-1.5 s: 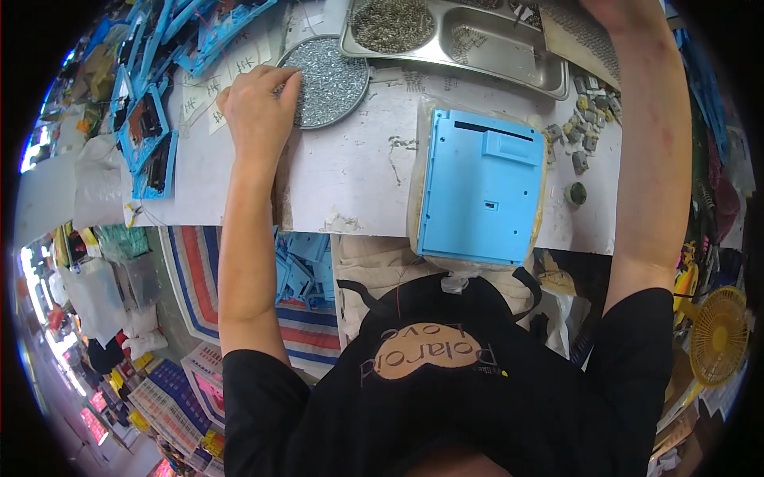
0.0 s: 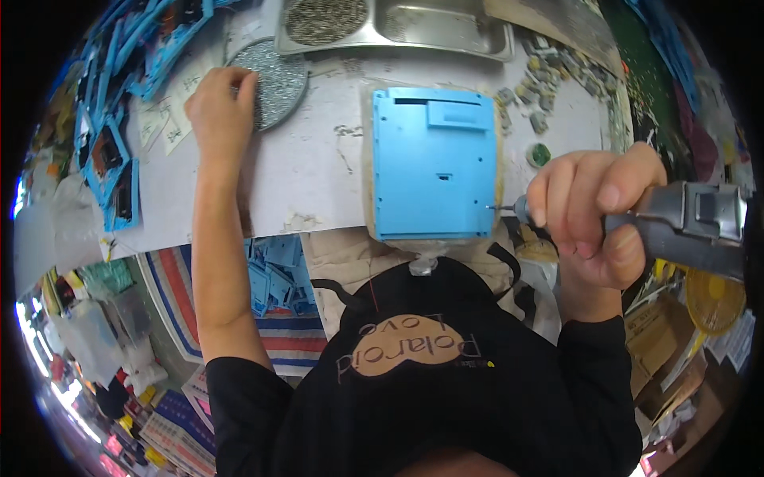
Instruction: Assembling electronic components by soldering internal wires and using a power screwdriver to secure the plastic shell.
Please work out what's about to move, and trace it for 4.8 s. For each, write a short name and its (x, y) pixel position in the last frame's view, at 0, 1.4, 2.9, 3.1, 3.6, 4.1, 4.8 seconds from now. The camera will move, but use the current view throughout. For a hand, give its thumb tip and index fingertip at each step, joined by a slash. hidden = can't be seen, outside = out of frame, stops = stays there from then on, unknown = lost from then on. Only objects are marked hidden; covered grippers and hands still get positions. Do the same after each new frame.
blue plastic shell with circuit board: (432, 165) (434, 158) (429, 157) (421, 159) (428, 165) (419, 165) (380, 161)
gray power screwdriver: (651, 222) (630, 192) (551, 95) (506, 18) outside (485, 31) (401, 101)
left hand: (252, 75)/(248, 75) (440, 206)/(437, 198) (412, 203)/(412, 193) (388, 181)/(383, 169) (416, 195)/(411, 192) (415, 188)/(406, 188) (390, 183)/(376, 175)
right hand: (625, 257)/(607, 187) (515, 190)/(537, 176) (555, 197)/(508, 123) (500, 16)/(455, 8) (350, 46)/(370, 46) (352, 89)/(380, 74) (414, 186)/(357, 107)

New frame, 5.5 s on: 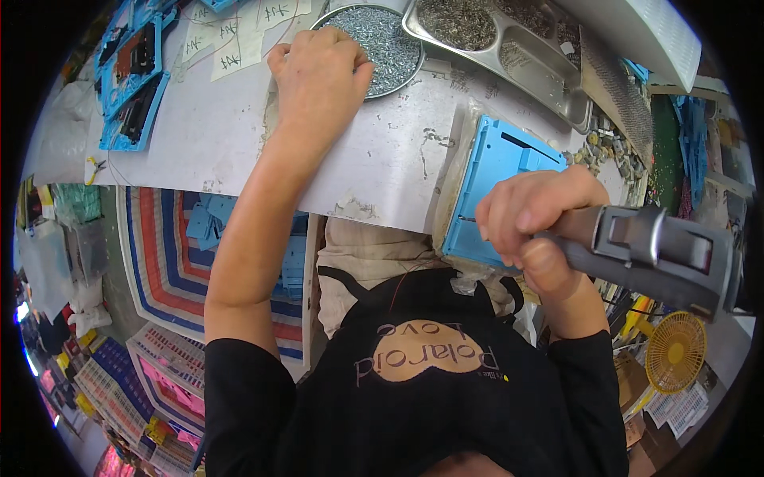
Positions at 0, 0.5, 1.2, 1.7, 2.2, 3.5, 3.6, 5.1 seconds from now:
blue plastic shell with circuit board: (501, 185) (501, 185) (501, 185) (521, 198) (527, 201) (532, 200) (532, 178) (505, 125)
gray power screwdriver: (621, 244) (605, 269) (631, 342) (611, 352) (692, 266) (715, 321) (716, 315) hidden
left hand: (364, 64)/(354, 62) (446, 200)/(444, 188) (453, 264)/(486, 226) (457, 249)/(483, 219) (495, 235)/(524, 217) (496, 150)/(511, 125) (465, 141)/(471, 108) (503, 248)/(525, 215)
right hand: (523, 252)/(528, 210) (489, 263)/(512, 235) (551, 325)/(554, 279) (480, 299)/(507, 288) (656, 238)/(652, 218) (692, 293)/(692, 262) (697, 294)/(699, 265) (543, 178)/(499, 142)

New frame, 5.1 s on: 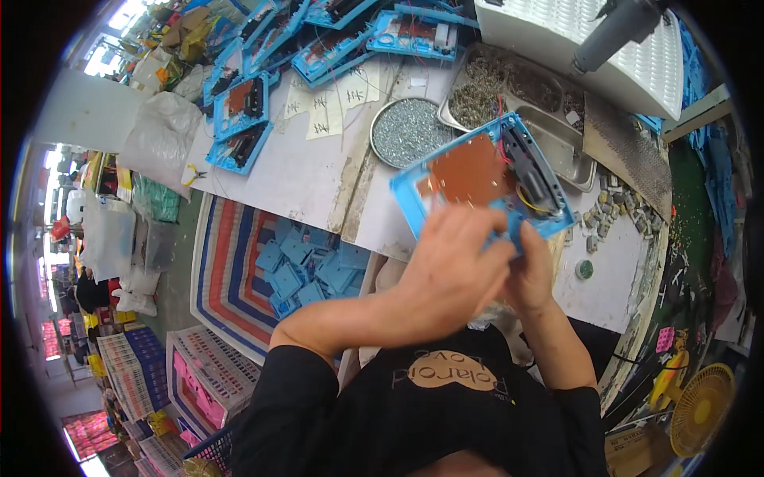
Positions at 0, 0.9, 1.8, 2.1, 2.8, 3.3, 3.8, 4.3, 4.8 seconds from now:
blue plastic shell with circuit board: (483, 181) (515, 247) stops
left hand: (494, 277)/(504, 246) (475, 304)/(491, 285) (511, 247)/(515, 240) (516, 243)/(521, 238) (503, 229)/(512, 221) (496, 245)/(503, 240) (516, 261)/(524, 243) (513, 268)/(528, 246) (494, 334)/(517, 323)
right hand: (531, 224)/(501, 201) (526, 304)/(562, 251) (521, 338)/(525, 308) (549, 270)/(556, 251) (535, 246)/(535, 244) (544, 271)/(537, 243) (554, 282)/(555, 263) (550, 304)/(567, 265) (529, 362)/(535, 306)

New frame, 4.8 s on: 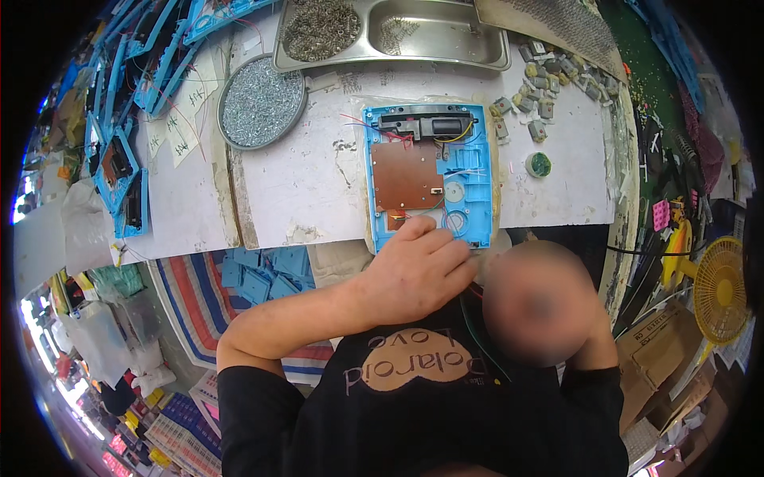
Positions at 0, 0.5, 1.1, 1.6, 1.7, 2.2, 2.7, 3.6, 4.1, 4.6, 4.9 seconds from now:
small round black speaker: hidden hidden hidden hidden hidden outside (461, 222) (457, 223) (457, 223) hidden hidden
cardboard box of white parts: (657, 351) (657, 351) (657, 351) (657, 351) (657, 351) (657, 351) (657, 351) (657, 351) (657, 351) (638, 347) (646, 346)
left hand: (452, 283)/(475, 263) (386, 293)/(382, 285) (394, 265)/(396, 253) (392, 271)/(398, 259) (394, 273)/(398, 261) (386, 267)/(389, 255) (383, 263)/(392, 247) (370, 272)/(381, 253) (367, 232)/(386, 224) (472, 278)/(491, 272) (541, 314)/(557, 313)
right hand: (502, 314)/(486, 243) (399, 267)/(393, 239) (585, 54)/(589, 52) unknown

